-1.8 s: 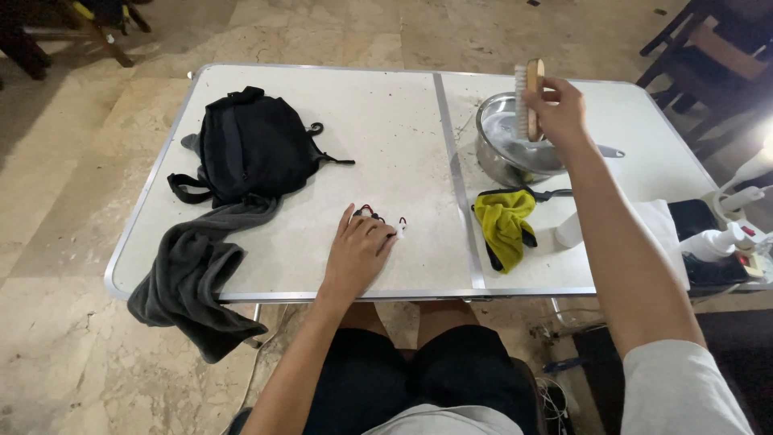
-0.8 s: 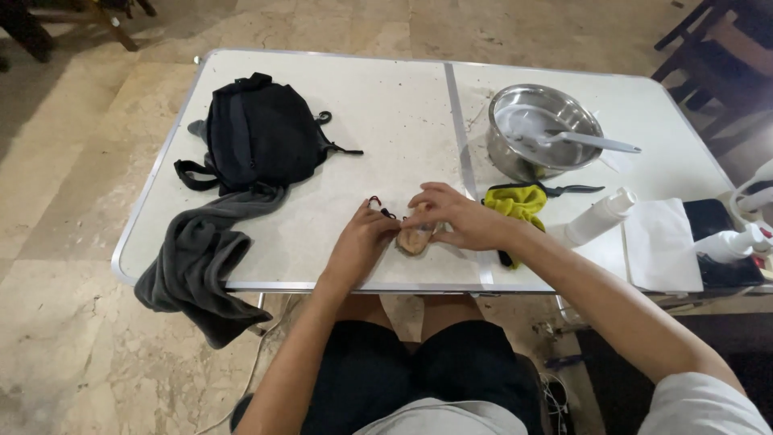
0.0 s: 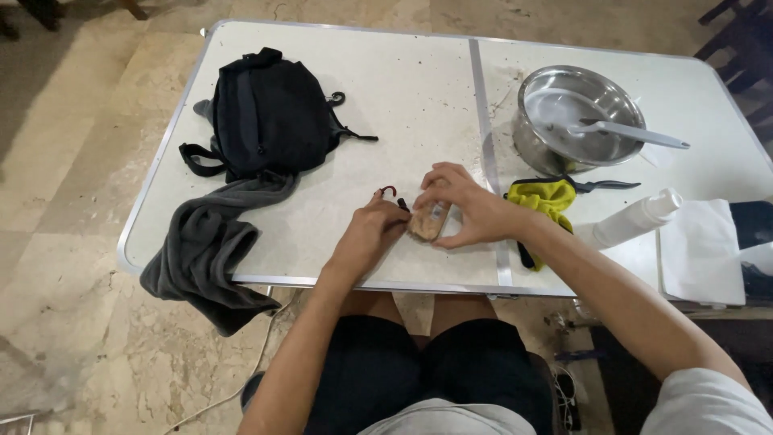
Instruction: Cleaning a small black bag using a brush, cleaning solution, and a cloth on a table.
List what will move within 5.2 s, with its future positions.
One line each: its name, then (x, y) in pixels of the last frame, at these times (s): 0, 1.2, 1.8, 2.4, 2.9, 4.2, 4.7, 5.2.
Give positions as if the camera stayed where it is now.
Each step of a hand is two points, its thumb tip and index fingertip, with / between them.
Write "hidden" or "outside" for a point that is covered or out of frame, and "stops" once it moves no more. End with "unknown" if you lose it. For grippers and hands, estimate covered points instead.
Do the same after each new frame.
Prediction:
wooden scrub brush: (430, 216) (433, 207) (427, 225) (430, 225) (443, 197) (441, 211) (435, 234) (480, 183)
right hand: (433, 248)/(416, 206) (430, 254)/(417, 202) (426, 267)/(413, 214) (426, 272)/(415, 219) (434, 242)/(430, 193) (433, 252)/(422, 205) (432, 271)/(420, 221) (520, 216)/(537, 192)

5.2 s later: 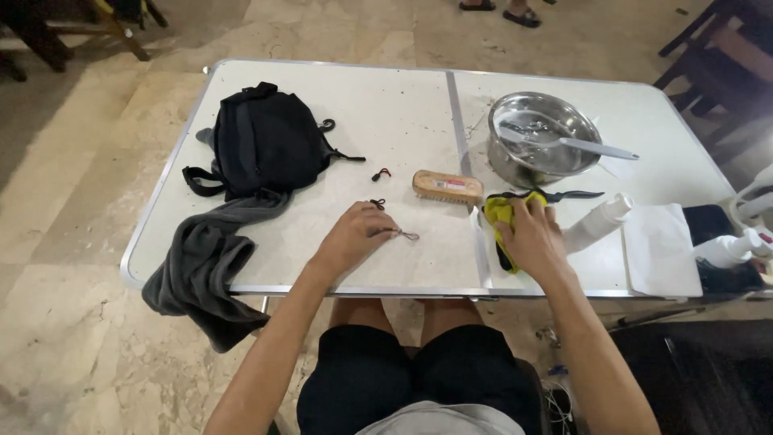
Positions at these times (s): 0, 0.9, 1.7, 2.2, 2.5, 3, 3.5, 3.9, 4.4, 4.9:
yellow and gray cloth: (507, 217) (516, 208) (443, 204) (445, 222) (478, 196) (408, 240) (445, 237) (426, 225) (429, 233) (429, 237)
red cord zipper pull: (403, 233) (401, 221) hidden hidden (386, 208) (360, 202) (380, 209) hidden hidden hidden
left hand: (395, 236)/(397, 231) (392, 233)/(394, 217) (437, 231)/(440, 217) (434, 237)/(442, 221) (376, 220)/(373, 214) (352, 214)/(348, 210) (372, 221)/(369, 218) (415, 246)/(417, 229) (419, 260)/(428, 254) (427, 252)/(434, 250)
right hand: (498, 226)/(512, 203) (539, 201)/(538, 186) (437, 196)/(442, 193) (448, 186)/(448, 204) (481, 166)/(482, 180) (402, 255)/(405, 222) (434, 221)/(442, 210) (416, 196)/(421, 212) (426, 198)/(421, 221) (438, 210)/(426, 223)

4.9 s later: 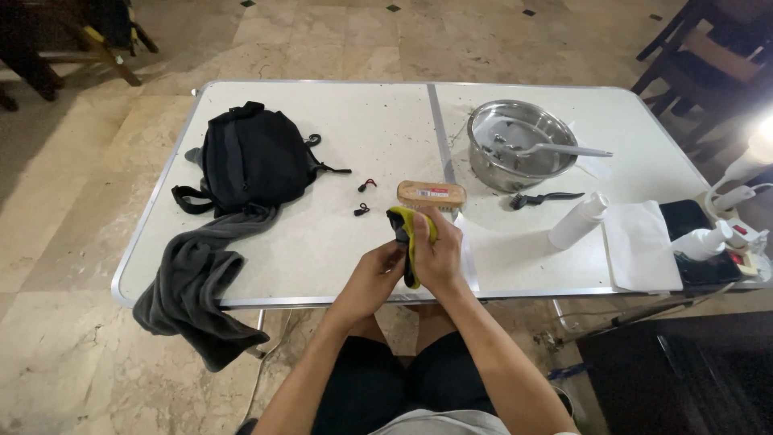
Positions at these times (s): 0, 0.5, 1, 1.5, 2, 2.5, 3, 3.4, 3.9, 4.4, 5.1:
yellow and gray cloth: (408, 238) (418, 239) (432, 232) (424, 238) (487, 210) (489, 227) (493, 242) (445, 260) (443, 260) (438, 258) (432, 265)
left hand: (412, 256)/(419, 254) (410, 262)/(420, 260) (421, 261)/(423, 258) (419, 261)/(424, 257) (394, 259)/(399, 257) (388, 254)/(396, 270) (401, 249)/(414, 267) (442, 275)/(441, 263) (441, 273)/(434, 252) (435, 275)/(435, 239) (419, 265)/(420, 257)
right hand: (419, 214)/(408, 227) (424, 209)/(417, 222) (435, 205)/(430, 220) (417, 210)/(415, 217) (487, 178)/(487, 201) (471, 225)/(483, 212) (494, 227)/(505, 215) (442, 248)/(441, 241) (438, 250)/(444, 236) (438, 246)/(433, 241) (429, 253)/(433, 250)

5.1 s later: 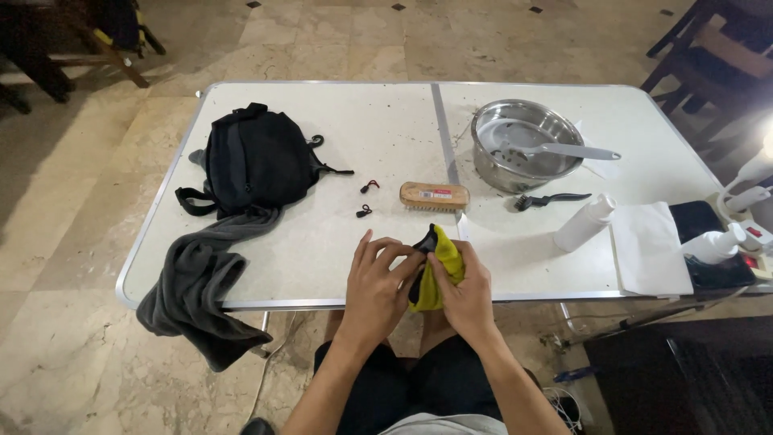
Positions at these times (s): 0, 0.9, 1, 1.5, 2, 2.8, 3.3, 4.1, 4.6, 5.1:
wooden scrub brush: (435, 196) (435, 196) (435, 196) (435, 196) (435, 196) (435, 196) (435, 196) (430, 197) (444, 178) (426, 197)
yellow and gray cloth: (435, 266) (469, 245) (487, 228) (504, 230) stops
red cord zipper pull: hidden (416, 247) (411, 242) (441, 256) (442, 260) (423, 254) (426, 260) (393, 239) (381, 255) (381, 254)
left hand: (422, 266)/(423, 257) (413, 253)/(408, 247) (408, 249)/(405, 245) (435, 262)/(434, 251) (428, 263)/(429, 257) (420, 263)/(424, 247) (421, 267)/(422, 254) (392, 251)/(388, 234) (380, 263)/(378, 257) (377, 268)/(378, 264)
right hand: (432, 253)/(436, 251) (470, 252)/(469, 226) (483, 237)/(485, 213) (434, 258)/(434, 253) (444, 259)/(447, 261) (442, 256)/(438, 249) (442, 264)/(448, 248) (438, 212)/(438, 185) (442, 184)/(439, 170) (448, 166)/(416, 179)

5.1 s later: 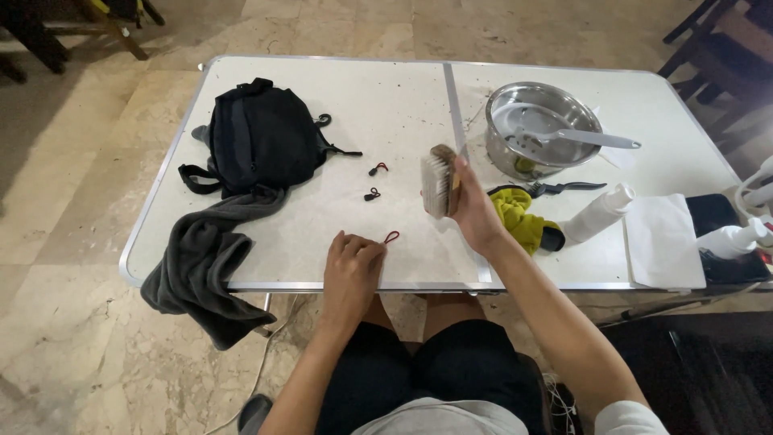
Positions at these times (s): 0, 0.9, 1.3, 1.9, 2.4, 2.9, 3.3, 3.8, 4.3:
wooden scrub brush: (440, 181) (403, 257) (411, 237) (415, 230) (402, 270) (403, 265) (445, 190) (456, 195) (456, 195)
yellow and gray cloth: (521, 219) (521, 219) (521, 219) (521, 219) (521, 219) (521, 219) (521, 219) (424, 236) (397, 249)
red cord zipper pull: (389, 239) (392, 250) (393, 255) (400, 254) (401, 252) (402, 250) (403, 248) (393, 243) hidden
right hand: (463, 150)/(428, 163) (397, 290)/(392, 241) (402, 268)/(408, 220) (407, 258)/(412, 212) (404, 309)/(393, 253) (396, 300)/(396, 249) (435, 199)/(456, 172) (421, 257)/(423, 236) (396, 264)/(403, 245)

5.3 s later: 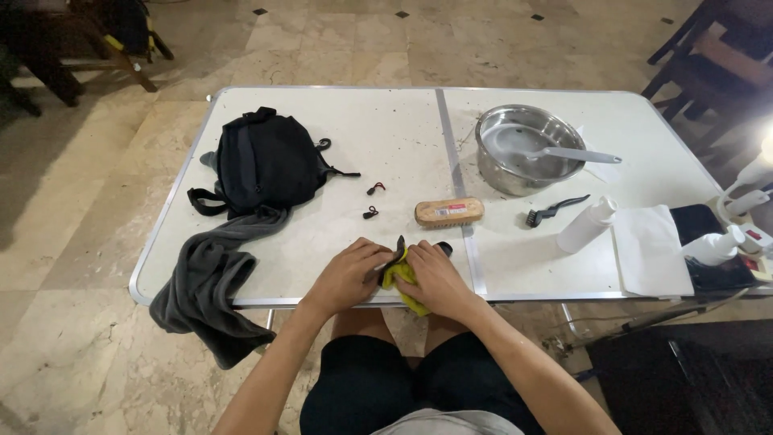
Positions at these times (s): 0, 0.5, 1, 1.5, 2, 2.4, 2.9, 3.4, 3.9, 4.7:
yellow and gray cloth: (403, 273) (403, 270) (402, 271) (411, 269) (443, 251) (431, 251) (420, 264) (428, 264) (449, 246) (454, 260)
red cord zipper pull: hidden hidden hidden hidden (380, 237) (397, 249) (390, 255) (393, 256) (392, 247) (391, 246)
left hand: (378, 272)/(395, 259) (381, 270)/(393, 253) (383, 263)/(396, 255) (392, 266)/(396, 261) (365, 238)/(374, 250) (388, 255)/(393, 253) (393, 259)/(397, 258) (396, 258)/(400, 259) (386, 249)/(389, 251) (387, 249)/(390, 254)
right hand: (394, 281)/(408, 272) (401, 275)/(408, 267) (398, 274)/(409, 270) (404, 268)/(414, 265) (440, 238)/(437, 240) (426, 239)/(425, 230) (409, 259)/(421, 256) (413, 266)/(430, 260) (457, 241)/(458, 213) (476, 217)/(470, 202)

